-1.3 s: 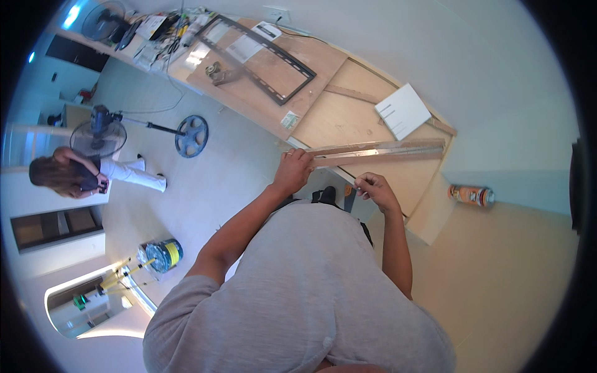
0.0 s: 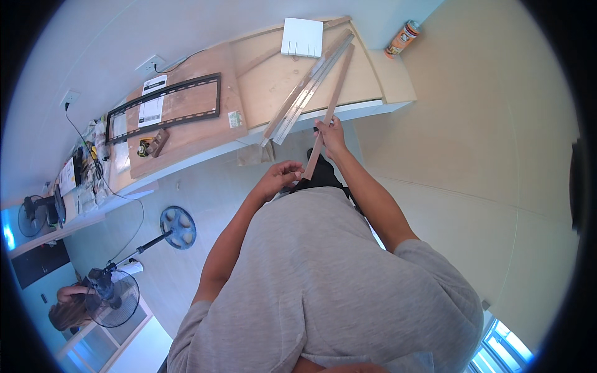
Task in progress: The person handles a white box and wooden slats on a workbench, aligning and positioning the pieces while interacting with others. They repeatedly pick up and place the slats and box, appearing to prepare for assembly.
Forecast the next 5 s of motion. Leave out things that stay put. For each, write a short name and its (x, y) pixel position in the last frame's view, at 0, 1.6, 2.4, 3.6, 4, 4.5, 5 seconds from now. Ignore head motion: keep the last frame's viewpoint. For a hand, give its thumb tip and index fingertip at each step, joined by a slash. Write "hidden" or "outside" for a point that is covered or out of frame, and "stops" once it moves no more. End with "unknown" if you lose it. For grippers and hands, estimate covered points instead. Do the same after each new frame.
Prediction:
white square box: (302, 37) (302, 37) (310, 32) (382, 79) stops
wooden slat: (331, 110) (316, 95) (317, 91) (320, 78) stops
bundle of wooden and metal strips: (306, 90) (306, 90) (305, 96) (310, 77) stops
left hand: (298, 174)/(301, 167) (267, 181)/(268, 180) (264, 144)/(268, 150) (241, 186)/(244, 186) (254, 208)/(257, 209) (252, 205)/(249, 207) (173, 157)/(154, 155)
right hand: (319, 119)/(323, 117) (313, 104)/(318, 99) (316, 35)/(319, 34) (288, 96)/(284, 85) (231, 126)/(220, 118) (225, 122)/(215, 115) (226, 117)/(220, 111)

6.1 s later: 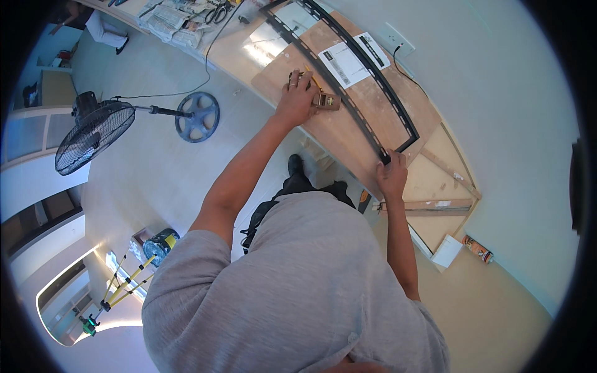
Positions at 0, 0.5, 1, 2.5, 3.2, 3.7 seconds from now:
small wooden hand plane: (323, 101) (260, 95) (255, 130) (278, 136) (364, 169) (419, 175)
yellow and black tape measure: (301, 80) (301, 80) (291, 85) hidden (431, 168) hidden
left hand: (316, 112)/(318, 93) (270, 109)/(260, 98) (262, 142)/(252, 132) (278, 143)/(278, 138) (355, 179)/(355, 166) (408, 181)/(403, 170)
right hand: (383, 163)/(390, 151) (306, 100)/(317, 80) (289, 95)/(297, 78) (300, 79)/(302, 77) (431, 153)/(428, 157) (428, 168)/(430, 170)

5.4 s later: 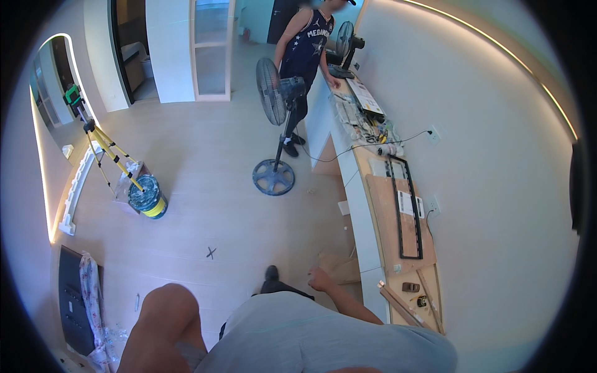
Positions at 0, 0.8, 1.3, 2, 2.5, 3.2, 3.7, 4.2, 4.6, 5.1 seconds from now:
left hand: (268, 356)/(268, 331) (197, 141)/(201, 124) (160, 91)/(169, 83) (148, 87)/(168, 88) (146, 97)/(165, 99) (199, 164)/(220, 164) (203, 173)/(228, 177) (137, 137)/(163, 139) (106, 102)/(106, 83) (59, 125)/(50, 126)
right hand: (308, 283)/(308, 275) (279, 223)/(280, 222) (292, 246)/(294, 247) (229, 292)/(230, 297) (244, 300)/(247, 301) (287, 305)/(286, 307) (270, 310)/(269, 313) (267, 308)/(267, 310) (271, 310)/(270, 311) (272, 285)/(275, 285)

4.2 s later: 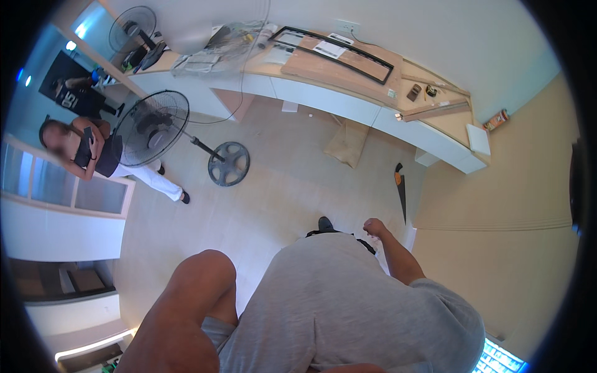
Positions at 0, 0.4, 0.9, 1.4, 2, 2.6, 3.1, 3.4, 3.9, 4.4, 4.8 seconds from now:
right hand: (363, 229)/(365, 230) (366, 226)/(367, 226) (346, 216)/(346, 213) (358, 229)/(357, 226) (356, 235)/(357, 232) (365, 250)/(366, 250) (398, 258)/(398, 257) (409, 250)/(407, 250) (425, 221)/(423, 220) (426, 257)/(425, 256) (422, 181)/(421, 180)

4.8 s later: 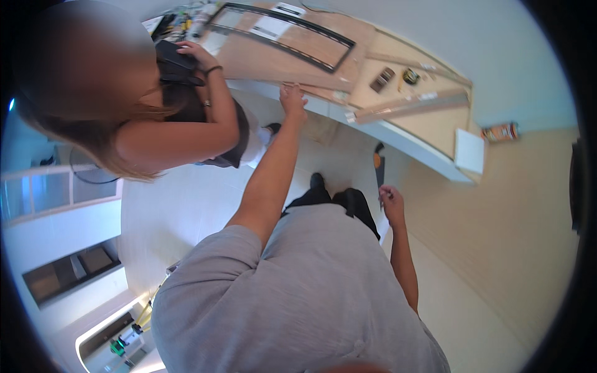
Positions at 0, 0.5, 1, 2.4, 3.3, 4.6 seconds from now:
wooden slat with white label: (289, 82) (285, 73) (295, 61) stops
left hand: (298, 86)/(289, 86) (295, 78)/(278, 78) (300, 107)/(287, 91) (329, 115)/(324, 106) (363, 110)/(344, 88) (371, 147)/(371, 123)
right hand: (381, 192)/(381, 189) (339, 97)/(341, 95) (341, 96)/(338, 97) (394, 139)/(389, 138) (398, 136)/(393, 134) (390, 131)/(388, 132)

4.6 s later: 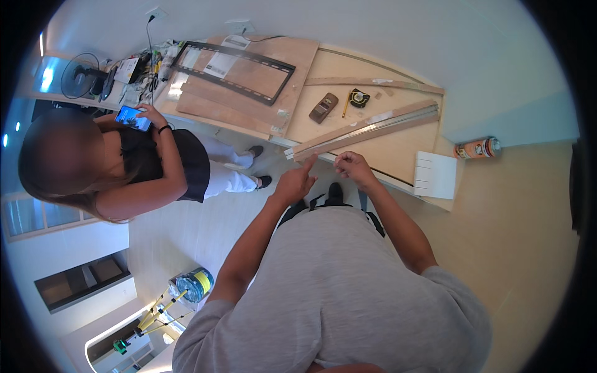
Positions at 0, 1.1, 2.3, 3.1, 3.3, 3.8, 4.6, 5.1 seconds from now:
left hand: (314, 180)/(314, 155) (278, 224)/(271, 216) (285, 215)/(279, 208) (285, 213)/(279, 205) (283, 216)/(277, 208) (280, 230)/(275, 227) (284, 220)/(278, 216) (282, 219)/(277, 215)
right hand: (337, 161)/(336, 162) (356, 159)/(356, 158) (357, 161)/(357, 159) (306, 155)/(300, 142) (293, 130)/(283, 119) (282, 129)/(279, 119) (354, 154)/(355, 151) (348, 159)/(353, 149)

